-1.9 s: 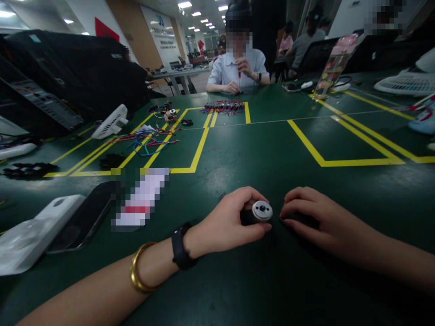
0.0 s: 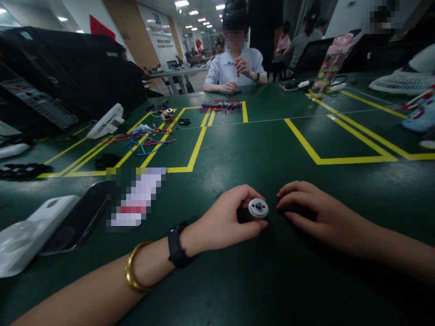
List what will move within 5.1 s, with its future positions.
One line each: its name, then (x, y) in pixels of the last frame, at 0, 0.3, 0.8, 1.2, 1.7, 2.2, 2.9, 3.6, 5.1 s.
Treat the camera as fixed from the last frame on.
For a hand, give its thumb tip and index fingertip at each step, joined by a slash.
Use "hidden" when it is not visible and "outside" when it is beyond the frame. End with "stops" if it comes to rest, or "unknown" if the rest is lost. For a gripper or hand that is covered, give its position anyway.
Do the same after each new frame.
tiny dark metal gear: (258, 206) (258, 206) (257, 204) (274, 199) (279, 215) (279, 215) (277, 216) (258, 203) (259, 205)
right hand: (289, 214)/(280, 210) (287, 216)/(277, 211) (261, 207)/(255, 208) (279, 203)/(274, 202) (290, 216)/(277, 204) (286, 222)/(276, 209) (285, 219)/(276, 215) (265, 208)/(261, 206) (265, 209)/(262, 199)

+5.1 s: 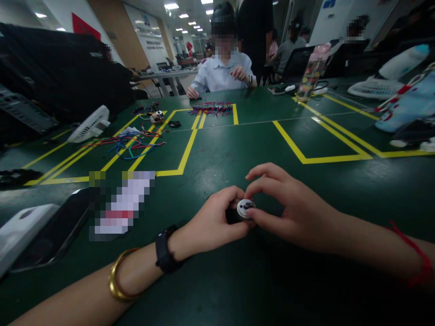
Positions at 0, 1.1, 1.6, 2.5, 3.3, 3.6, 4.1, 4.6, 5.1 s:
tiny dark metal gear: (247, 206) (262, 221) (244, 207) (245, 207) (266, 218) (267, 218) (244, 202) (247, 206) (247, 207)
right hand: (253, 209)/(250, 200) (269, 223)/(264, 215) (249, 212)/(245, 211) (274, 218)/(272, 218) (273, 222)/(266, 217) (280, 202)/(277, 196) (253, 206)/(246, 204) (255, 207)/(246, 206) (271, 207)/(261, 188)

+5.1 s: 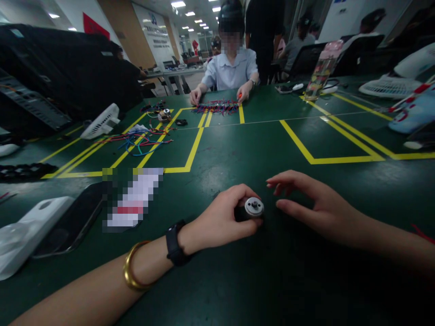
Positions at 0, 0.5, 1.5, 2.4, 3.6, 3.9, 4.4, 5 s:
tiny dark metal gear: (254, 205) (254, 205) (254, 205) (254, 205) (264, 191) (271, 217) (272, 216) (254, 204)
right hand: (279, 206)/(269, 187) (271, 212)/(265, 203) (282, 218)/(274, 206) (270, 209)/(260, 198) (267, 199)/(264, 196) (279, 222)/(270, 215) (279, 220)/(273, 215) (269, 207)/(261, 197)

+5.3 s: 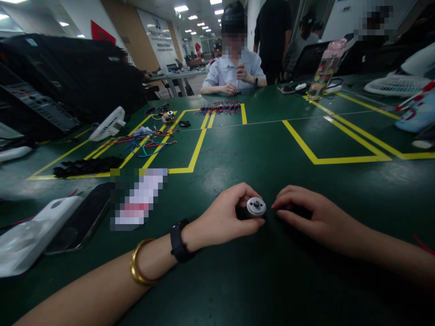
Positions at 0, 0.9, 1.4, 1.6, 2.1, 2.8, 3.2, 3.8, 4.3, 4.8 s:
tiny dark metal gear: (256, 204) (255, 202) (276, 217) (278, 217) (278, 217) (258, 204) (257, 205) (274, 207) (276, 215) (255, 203)
right hand: (281, 215)/(274, 213) (263, 202)/(261, 200) (284, 223)/(274, 215) (287, 214)/(280, 211) (284, 219)/(280, 210) (267, 207)/(264, 206) (269, 206)/(265, 204) (280, 210)/(275, 208) (282, 219)/(277, 214) (260, 208)/(255, 207)

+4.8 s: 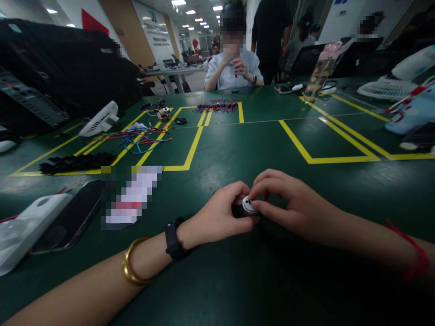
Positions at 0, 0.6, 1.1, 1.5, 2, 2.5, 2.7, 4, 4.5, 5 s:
tiny dark metal gear: (250, 201) (252, 202) (263, 189) (266, 213) (269, 211) (251, 200) stops
right hand: (256, 206)/(250, 205) (277, 214)/(271, 211) (267, 198)/(263, 194) (274, 220)/(265, 210) (274, 214)/(268, 209) (259, 204)/(254, 202) (261, 207)/(250, 203) (276, 210)/(272, 208) (275, 211)/(271, 212) (273, 214)/(268, 213)

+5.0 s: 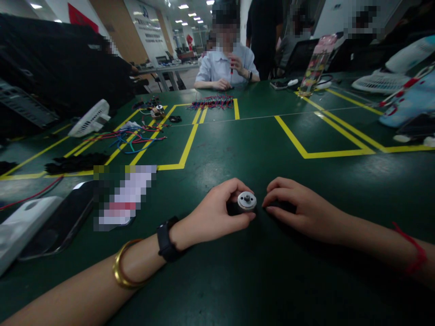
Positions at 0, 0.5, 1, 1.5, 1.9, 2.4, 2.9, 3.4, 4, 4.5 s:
tiny dark metal gear: (247, 197) (247, 197) (257, 191) (267, 208) (267, 208) (246, 196) (247, 198) (246, 195) (264, 209) (262, 209)
right hand: (270, 210)/(264, 209) (267, 205)/(260, 201) (261, 197)/(258, 193) (272, 213)/(266, 204) (271, 213)/(266, 204) (252, 201)/(248, 199) (276, 203)/(272, 202) (252, 196)/(250, 194) (270, 214)/(263, 200) (269, 215)/(263, 206)

